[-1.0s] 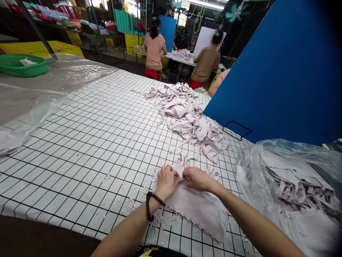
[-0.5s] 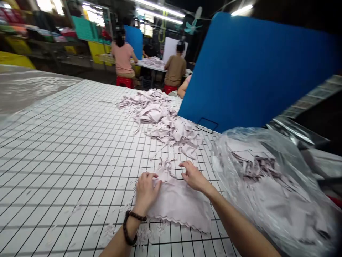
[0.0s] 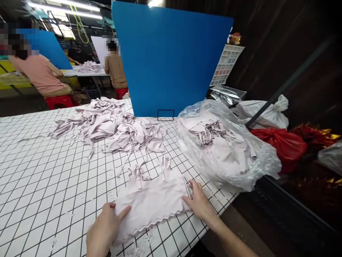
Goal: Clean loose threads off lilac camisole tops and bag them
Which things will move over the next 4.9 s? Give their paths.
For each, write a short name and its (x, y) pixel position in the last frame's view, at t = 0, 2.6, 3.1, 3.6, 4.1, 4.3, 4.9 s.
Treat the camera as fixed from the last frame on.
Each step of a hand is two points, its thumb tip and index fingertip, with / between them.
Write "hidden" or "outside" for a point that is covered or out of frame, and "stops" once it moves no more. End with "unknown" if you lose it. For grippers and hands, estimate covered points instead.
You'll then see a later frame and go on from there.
lilac camisole top: (154, 203) (244, 150) (238, 152) (245, 151) (234, 164) (234, 159) hidden
left hand: (128, 204)/(114, 207) (235, 151)/(232, 151) (225, 160)/(220, 163) (237, 166)/(226, 164) (226, 177)/(219, 157) (183, 179)/(179, 171) (111, 186)/(109, 183)
right hand: (186, 196)/(190, 181) (257, 150)/(259, 147) (249, 136)/(250, 135) (234, 166)/(234, 163) (229, 156)/(233, 155) (183, 144)/(184, 146) (133, 176)/(127, 178)

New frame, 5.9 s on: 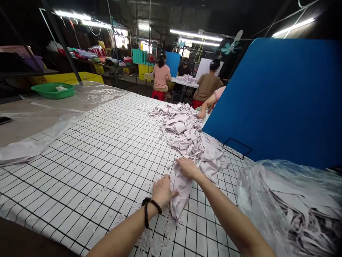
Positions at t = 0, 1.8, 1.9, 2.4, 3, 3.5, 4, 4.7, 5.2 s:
lilac camisole top: (181, 190) (180, 195) (180, 194) (192, 181) (182, 199) (192, 202) (201, 199) (172, 185) (168, 164)
left hand: (177, 192)/(170, 180) (161, 197)/(160, 185) (163, 196)/(161, 185) (157, 175)/(163, 171) (169, 184)/(170, 180) (167, 191)/(167, 188) (198, 177)/(196, 169) (172, 140)/(171, 148) (139, 137)/(129, 138)

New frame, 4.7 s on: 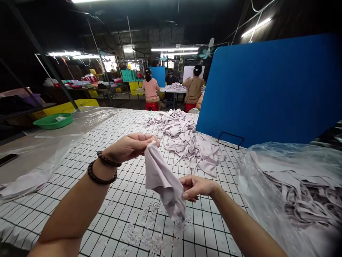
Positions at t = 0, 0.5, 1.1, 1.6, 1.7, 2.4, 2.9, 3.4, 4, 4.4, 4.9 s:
lilac camisole top: (163, 180) (157, 162) (169, 164) (170, 161) (173, 161) (192, 164) (200, 163) (199, 163) (204, 169) (180, 139) (185, 113)
left hand: (153, 142)/(155, 148) (129, 144)/(122, 147) (129, 149)/(130, 144) (137, 148)/(144, 133) (138, 149)/(145, 135) (151, 153)/(152, 144) (181, 176)/(186, 171) (173, 172)/(177, 169) (166, 163)/(170, 165) (150, 120)/(151, 120) (155, 101)/(156, 102)
right hand: (185, 199)/(180, 197) (196, 166)/(193, 168) (206, 154)/(203, 145) (199, 164)/(206, 160) (200, 163)/(206, 158) (197, 142)/(203, 143) (194, 135)/(206, 134) (198, 135)/(210, 135) (212, 142)/(222, 141) (216, 134)/(221, 136) (216, 113)/(217, 111)

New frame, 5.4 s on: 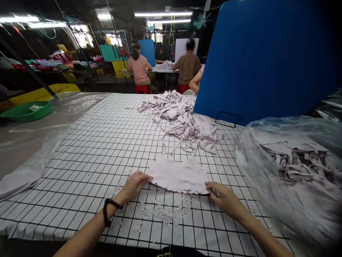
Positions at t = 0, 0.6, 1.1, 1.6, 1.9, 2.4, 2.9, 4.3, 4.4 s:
lilac camisole top: (178, 176) (184, 194) (179, 196) (181, 196) (182, 195) (185, 194) (186, 193) (184, 199) (183, 199)
left hand: (148, 179)/(152, 179) (182, 194)/(187, 190) (194, 178)/(194, 174) (195, 179)/(194, 174) (192, 167)/(188, 161) (199, 167)/(197, 165) (201, 167)/(198, 164) (191, 184)/(188, 180) (191, 184)/(187, 181)
right hand: (212, 191)/(207, 190) (195, 165)/(193, 162) (193, 149)/(191, 145) (198, 145)/(199, 144) (201, 152)/(197, 147) (201, 160)/(198, 155) (202, 162)/(198, 157) (196, 179)/(195, 181) (196, 180)/(194, 182)

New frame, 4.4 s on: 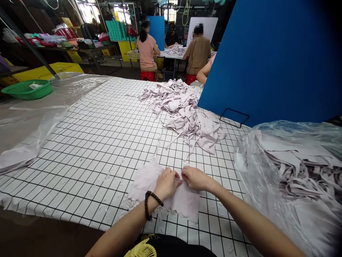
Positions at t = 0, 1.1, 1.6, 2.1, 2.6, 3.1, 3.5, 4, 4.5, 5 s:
lilac camisole top: (171, 196) (166, 193) (151, 190) (145, 186) (130, 184) (149, 190) (154, 189) stops
left hand: (181, 182)/(178, 179) (178, 186)/(175, 174) (155, 164)/(157, 161) (153, 165)/(156, 161) (149, 162)/(150, 155) (151, 175)/(150, 170) (158, 175)/(155, 172) (158, 175)/(156, 173) (158, 175)/(155, 172) (156, 179)/(161, 168)
right hand: (187, 179)/(185, 181) (191, 164)/(186, 160) (155, 141)/(157, 140) (164, 133)/(164, 131) (148, 147)/(149, 150) (155, 169)/(154, 170) (160, 170)/(159, 171) (159, 171)/(159, 173) (161, 165)/(156, 165) (160, 145)/(161, 145)

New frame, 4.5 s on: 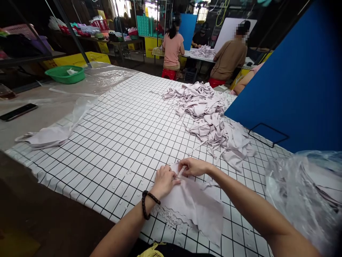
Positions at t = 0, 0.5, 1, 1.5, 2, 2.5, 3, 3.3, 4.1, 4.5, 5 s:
lilac camisole top: (191, 203) (193, 203) (194, 204) (200, 205) stops
lilac camisole top: hidden hidden hidden (213, 132) (214, 127) (192, 150) (198, 153) (197, 155) (198, 143) (198, 148) (206, 133)
left hand: (181, 182)/(177, 178) (179, 186)/(186, 175) (178, 186)/(186, 175) (181, 180)/(186, 171) (195, 162)/(196, 162) (185, 152)/(186, 155) (186, 147)/(181, 141) (187, 162)/(184, 159) (178, 129)/(175, 129) (180, 138)/(176, 139) (189, 128)/(183, 133)
right hand: (185, 172)/(180, 171) (186, 150)/(185, 150) (181, 151)/(179, 150) (218, 140)/(216, 140) (207, 137)/(205, 141) (202, 151)/(199, 141) (217, 148)/(216, 143) (215, 156)/(211, 152) (225, 141)/(222, 139) (224, 146)/(219, 142) (237, 123)/(232, 123)

